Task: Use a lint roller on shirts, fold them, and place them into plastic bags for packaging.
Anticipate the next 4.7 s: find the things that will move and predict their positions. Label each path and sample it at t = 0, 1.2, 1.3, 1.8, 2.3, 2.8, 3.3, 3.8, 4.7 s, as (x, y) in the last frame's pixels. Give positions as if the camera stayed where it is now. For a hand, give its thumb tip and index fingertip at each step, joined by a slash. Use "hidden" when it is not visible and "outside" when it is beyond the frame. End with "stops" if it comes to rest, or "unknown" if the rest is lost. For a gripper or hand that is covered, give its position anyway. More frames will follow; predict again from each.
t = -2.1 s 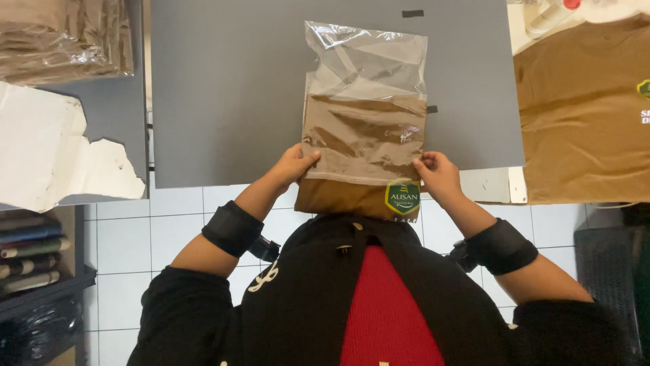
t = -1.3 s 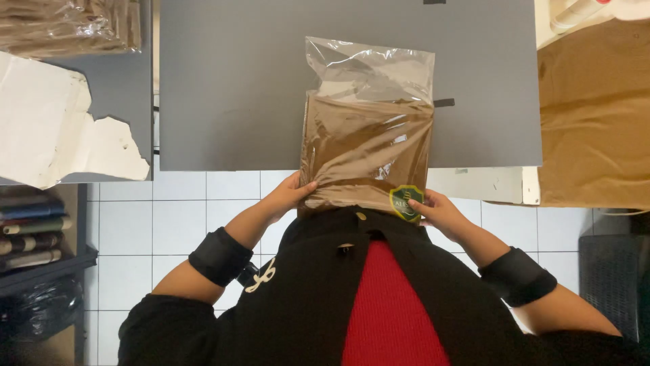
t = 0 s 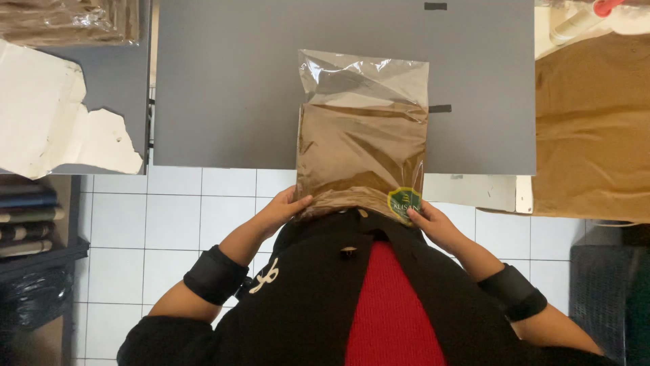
folded brown shirt: (362, 163) (363, 101) (364, 98) (365, 95) (374, 91) (392, 51) (375, 14) (378, 84) (372, 107)
clear plastic bag: (363, 137) (363, 77) (364, 74) (365, 74) (363, 65) (389, 56) outside (377, 99) (371, 121)
left hand: (312, 199)/(315, 188) (316, 154)/(313, 131) (312, 149)/(310, 131) (306, 125)/(309, 114) (296, 78)/(304, 69) (258, 16)/(268, 5) outside (288, 205)/(299, 194) (313, 170)/(312, 149)
right hand: (410, 212)/(403, 204) (423, 153)/(427, 148) (427, 150)/(427, 145) (418, 137)/(420, 124) (455, 90)/(469, 66) (528, 42)/(516, 15) outside (462, 203)/(461, 187) (427, 187)/(434, 159)

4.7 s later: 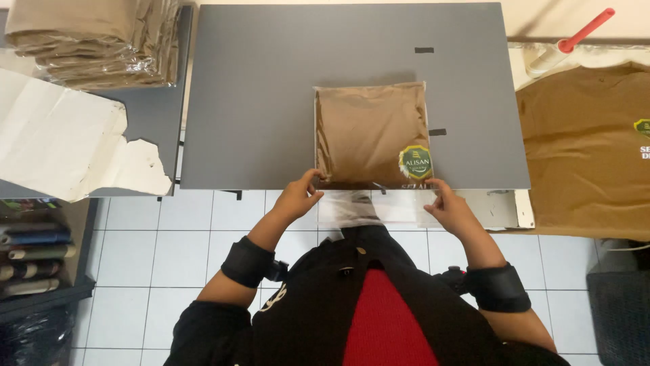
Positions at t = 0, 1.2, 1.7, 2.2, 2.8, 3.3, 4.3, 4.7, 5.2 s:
folded brown shirt: (372, 136) (373, 139) (372, 140) (366, 147) (367, 147) (367, 149) (367, 119) (376, 123) (383, 120)
clear plastic bag: (372, 148) (372, 148) (372, 151) (366, 148) (367, 147) (367, 149) (367, 119) (376, 123) (383, 120)
left hand: (322, 194)/(320, 175) (310, 197)/(304, 185) (319, 189)/(326, 197) (313, 199)/(317, 204) (316, 186)/(311, 181) (316, 189)/(298, 171) (338, 178)/(326, 160) (334, 160)/(335, 135) (333, 165)/(330, 144)
right hand: (426, 207)/(429, 182) (428, 202)/(429, 197) (428, 191)/(425, 191) (418, 202)/(416, 203) (422, 189)/(425, 177) (424, 193)/(444, 170) (438, 127)/(429, 114) (417, 147)/(411, 129) (485, 99)/(478, 80)

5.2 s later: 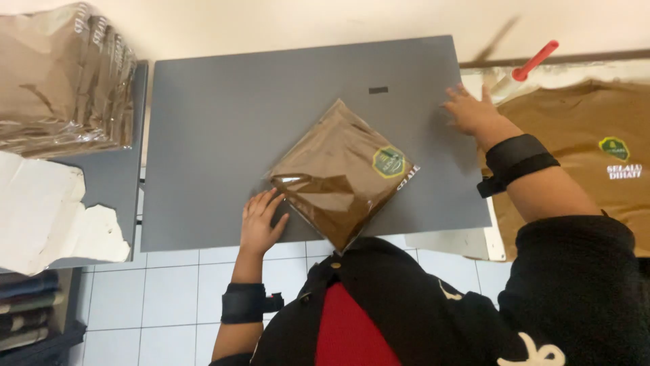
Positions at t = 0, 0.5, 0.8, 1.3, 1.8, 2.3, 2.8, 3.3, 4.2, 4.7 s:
lint roller with red handle: (520, 74) (527, 92) (520, 120) (350, 226) (389, 183) (367, 186) (338, 156) (348, 146) (506, 89) (509, 72)
left hand: (288, 216)/(283, 195) (278, 214)/(262, 186) (277, 212)/(272, 189) (295, 231)/(305, 213) (297, 230)/(305, 210) (292, 204)/(276, 174) (294, 206)/(278, 178) (296, 204)/(282, 178) (290, 207)/(281, 183) (289, 205)/(279, 182)
right hand: (449, 126)/(441, 105) (528, 91)/(535, 89) (522, 133)/(533, 133) (370, 234)/(371, 220) (399, 197)/(411, 193) (377, 201)/(388, 196) (350, 166)/(358, 159) (361, 154)/(368, 146) (514, 75)/(524, 65) (520, 74)/(539, 54)

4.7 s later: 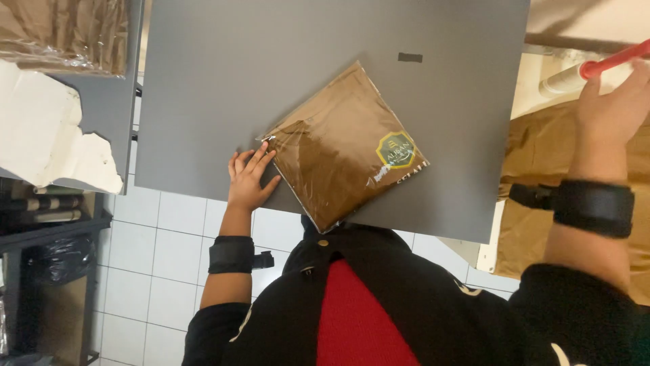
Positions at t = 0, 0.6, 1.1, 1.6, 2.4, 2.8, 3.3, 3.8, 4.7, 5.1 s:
folded brown shirt: (343, 146) (343, 146) (385, 135) (386, 138) (391, 122) (242, 43) outside outside outside outside
clear plastic bag: (343, 146) (343, 146) (385, 135) (386, 138) (391, 122) (242, 43) outside outside outside outside
left hand: (279, 178)/(273, 152) (267, 187)/(266, 168) (197, 212)/(198, 202) (182, 206)/(180, 196) (102, 174)/(95, 165) (85, 153)/(79, 144) (72, 121)/(63, 108) (67, 117)/(61, 106) (36, 132)/(33, 127) (121, 137)/(125, 135)
right hand: (597, 85)/(634, 65) (389, 201)/(392, 191) (432, 165)/(436, 162) (439, 153)/(441, 151) (455, 100)/(459, 88) unknown

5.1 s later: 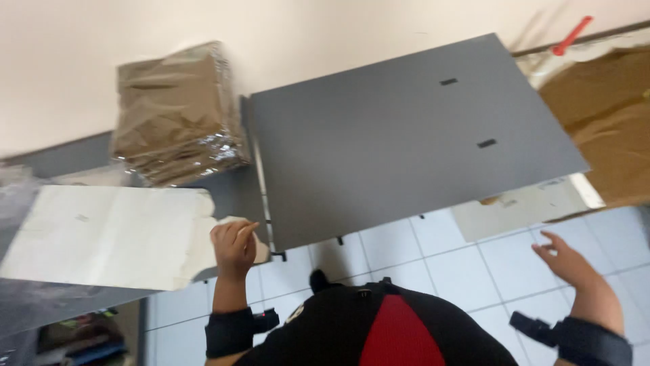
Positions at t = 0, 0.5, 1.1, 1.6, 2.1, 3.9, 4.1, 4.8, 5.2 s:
brown long-sleeved shirt: (607, 127) (607, 127) (607, 127) (607, 127) (616, 151) outside outside outside outside
left hand: (251, 230)/(257, 225) (406, 201)/(408, 183) (388, 227)/(389, 206) (408, 232)/(395, 213) (488, 205)/(463, 191) outside outside (478, 345)/(481, 320) (445, 302)/(452, 285)
right hand: (531, 249)/(541, 232) outside (564, 292)/(560, 281) (632, 206)/(627, 193) (600, 149)/(596, 132) unknown

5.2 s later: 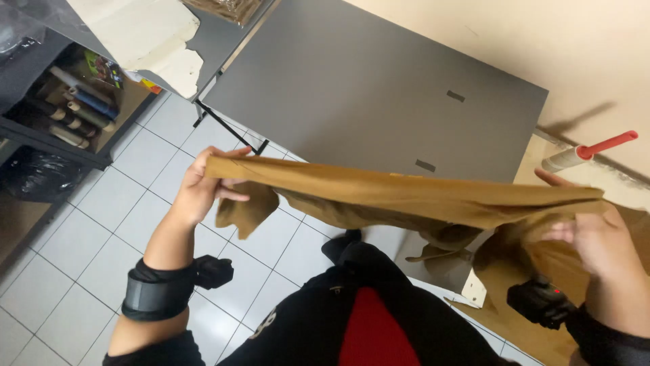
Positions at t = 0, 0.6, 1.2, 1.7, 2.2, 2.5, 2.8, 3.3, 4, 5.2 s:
lint roller with red handle: (584, 153) (584, 153) (584, 153) (601, 166) (470, 156) (433, 159) (596, 157) (312, 154) (365, 166) (351, 163)
brown long-sleeved shirt: (401, 201) (398, 43) (406, 75) (406, 75) (384, 96) (375, 100) (396, 103) stops
left hand: (222, 163)/(231, 154) outside (316, 131)/(332, 116) (311, 146)/(318, 125) (281, 94)/(262, 71) (293, 143)/(303, 115) (300, 147)/(312, 111) (301, 149)/(312, 102) stops
right hand: (572, 193)/(553, 178) (522, 1)/outside (590, 116)/(594, 96) (603, 179)/(623, 175) (468, 176)/(481, 174) (449, 178)/(455, 177) (560, 179)/(570, 192) (313, 177)/(329, 171) (359, 185)/(372, 190) (349, 182)/(362, 187)

